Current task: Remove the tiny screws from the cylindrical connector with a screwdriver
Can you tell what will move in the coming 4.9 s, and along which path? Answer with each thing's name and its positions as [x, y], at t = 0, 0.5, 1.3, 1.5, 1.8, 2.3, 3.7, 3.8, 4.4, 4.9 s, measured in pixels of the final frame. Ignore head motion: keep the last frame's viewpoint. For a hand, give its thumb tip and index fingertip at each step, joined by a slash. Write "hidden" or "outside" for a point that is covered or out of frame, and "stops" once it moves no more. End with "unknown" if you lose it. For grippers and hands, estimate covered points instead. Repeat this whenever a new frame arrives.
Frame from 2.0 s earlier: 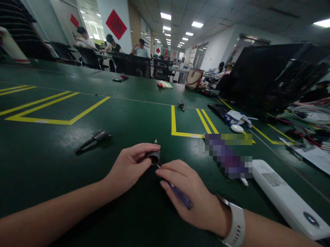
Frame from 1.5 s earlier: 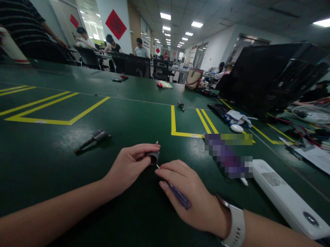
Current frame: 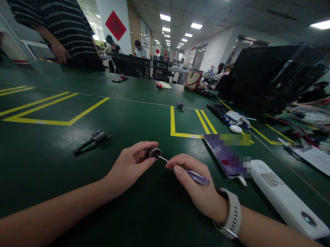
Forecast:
gray cylindrical connector: [155, 152] [153, 155] [153, 154] [154, 154] [154, 154] [154, 154] [155, 159] [155, 159] [155, 158] [155, 155]
purple-handled screwdriver: [190, 174] [179, 185] [194, 163] [193, 165] [194, 177] [186, 183] [180, 189] [180, 190] [181, 189] [186, 180]
left hand: [158, 159]/[160, 145] [155, 158]/[158, 148] [155, 160]/[157, 147] [156, 160]/[157, 147] [156, 160]/[156, 147] [156, 159]/[157, 146] [154, 158]/[162, 151] [154, 158]/[161, 151] [155, 158]/[161, 151] [158, 164]/[162, 148]
right hand: [176, 168]/[167, 169] [167, 181]/[155, 169] [179, 155]/[179, 171] [177, 157]/[177, 174] [174, 165]/[177, 187] [171, 175]/[164, 175] [164, 183]/[156, 175] [164, 182]/[156, 175] [166, 181]/[156, 174] [170, 172]/[162, 171]

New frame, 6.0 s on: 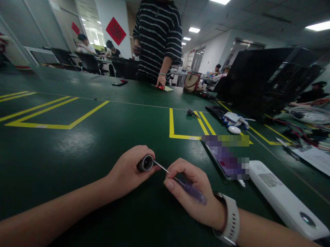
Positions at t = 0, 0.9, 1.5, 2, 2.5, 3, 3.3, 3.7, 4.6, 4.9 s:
gray cylindrical connector: [146, 163] [146, 167] [146, 171] [147, 172] [146, 171] [146, 171] stops
purple-handled screwdriver: [186, 187] [180, 194] [184, 175] [181, 184] [183, 173] [184, 174] [184, 173] [183, 171] [183, 171] [182, 174]
left hand: [156, 167]/[153, 162] [157, 166]/[150, 170] [153, 167]/[150, 174] [151, 169]/[151, 175] [152, 168]/[150, 175] [151, 167]/[150, 174] [153, 167]/[150, 175] [152, 167]/[150, 174] stops
right hand: [167, 183]/[169, 182] [168, 191]/[162, 194] [170, 172]/[164, 180] [167, 180]/[161, 189] [171, 170]/[165, 178] [170, 172]/[164, 180] [172, 169]/[165, 177] [169, 168]/[165, 177] [171, 166]/[166, 175] [170, 172]/[164, 177]

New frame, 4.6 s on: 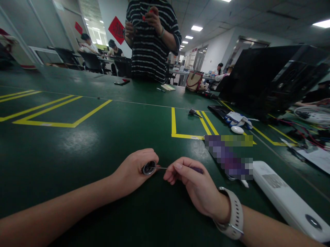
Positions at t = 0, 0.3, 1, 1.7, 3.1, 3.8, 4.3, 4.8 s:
purple-handled screwdriver: [187, 169] [185, 173] [186, 172] [184, 190] [183, 170] [183, 169] [188, 168] [186, 163]
left hand: [156, 166]/[153, 172] [157, 164]/[152, 171] [157, 168]/[153, 174] [159, 167]/[153, 173] [156, 163]/[150, 168] [157, 164]/[150, 169] [158, 165]/[149, 169] [162, 172]/[153, 170]
right hand: [174, 165]/[169, 174] [173, 170]/[167, 175] [172, 167]/[166, 176] [169, 187]/[160, 189] [172, 168]/[164, 170] [172, 165]/[165, 170] [179, 162]/[173, 171] [188, 152]/[187, 165]

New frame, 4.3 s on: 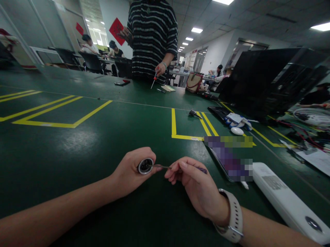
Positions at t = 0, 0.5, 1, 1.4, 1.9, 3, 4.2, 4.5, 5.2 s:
gray cylindrical connector: [146, 166] [148, 168] [149, 171] [153, 172] [152, 181] [148, 158] [152, 154] [153, 152] [155, 157]
purple-handled screwdriver: [188, 169] [186, 165] [190, 166] [191, 166] [193, 171] [190, 165] [186, 181] [183, 183] [182, 187]
tiny dark screw: hidden hidden hidden hidden hidden [156, 177] [159, 174] [156, 170] hidden
left hand: [159, 166]/[150, 170] [162, 173]/[153, 171] [164, 177]/[155, 173] [165, 178]/[158, 172] [164, 181]/[157, 180] [159, 161]/[156, 161] [153, 159]/[160, 146] [155, 159]/[159, 144] [156, 161]/[162, 150]
right hand: [180, 163]/[173, 172] [188, 154]/[188, 166] [190, 152]/[193, 168] [189, 151]/[193, 169] [188, 153]/[197, 175] [189, 149]/[191, 165] [168, 175]/[166, 187] [168, 175]/[163, 184] [169, 180]/[158, 172]

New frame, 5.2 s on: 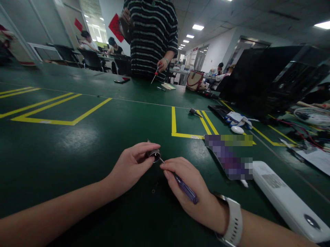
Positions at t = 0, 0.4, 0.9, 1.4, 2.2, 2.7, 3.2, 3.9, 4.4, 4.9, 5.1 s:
gray cylindrical connector: [154, 155] [154, 157] [153, 155] [152, 154] [152, 154] [153, 152] [155, 154] [155, 153] [159, 160] stops
purple-handled screwdriver: [182, 185] [180, 188] [194, 175] [191, 175] [191, 179] [189, 189] [189, 182] [190, 177] stops
tiny dark screw: [157, 184] [157, 184] [157, 184] [157, 184] [156, 185] [153, 176] hidden hidden hidden hidden hidden
left hand: [156, 159]/[162, 148] [155, 159]/[162, 150] [155, 157]/[161, 149] [155, 157]/[160, 147] [156, 157]/[160, 148] [156, 156]/[156, 146] [155, 155]/[158, 145] [157, 159]/[159, 146] [161, 165]/[163, 151] [163, 170]/[165, 156] [161, 167]/[163, 154]
right hand: [169, 178]/[157, 170] [168, 180]/[154, 171] [173, 166]/[168, 180] [171, 166]/[168, 187] [170, 169]/[170, 192] [169, 177]/[166, 194] [171, 173]/[164, 175] [170, 166]/[169, 181] stops

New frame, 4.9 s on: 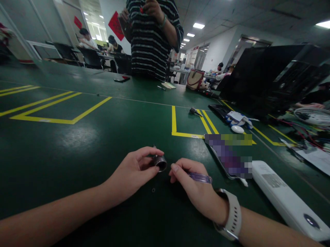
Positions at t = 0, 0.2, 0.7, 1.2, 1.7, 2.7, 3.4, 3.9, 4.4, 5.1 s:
gray cylindrical connector: [160, 163] [159, 161] [157, 154] [156, 153] [159, 157] [158, 158] [159, 157] stops
purple-handled screwdriver: [192, 176] [191, 175] [189, 177] [193, 184] [192, 180] [188, 183] [186, 189] [186, 192] [179, 202] [177, 204]
left hand: [163, 169]/[165, 155] [161, 166]/[163, 153] [159, 158]/[158, 146] [158, 155]/[157, 145] [159, 162]/[161, 149] [159, 161]/[161, 153] [159, 162]/[162, 152] [160, 161]/[164, 149] stops
right hand: [172, 166]/[171, 181] [170, 166]/[169, 181] [167, 169]/[168, 187] [174, 169]/[169, 183] [173, 166]/[166, 175] [168, 172]/[163, 178] [167, 177]/[161, 183] [168, 179]/[161, 184] [163, 184]/[156, 187] [162, 183]/[158, 189]

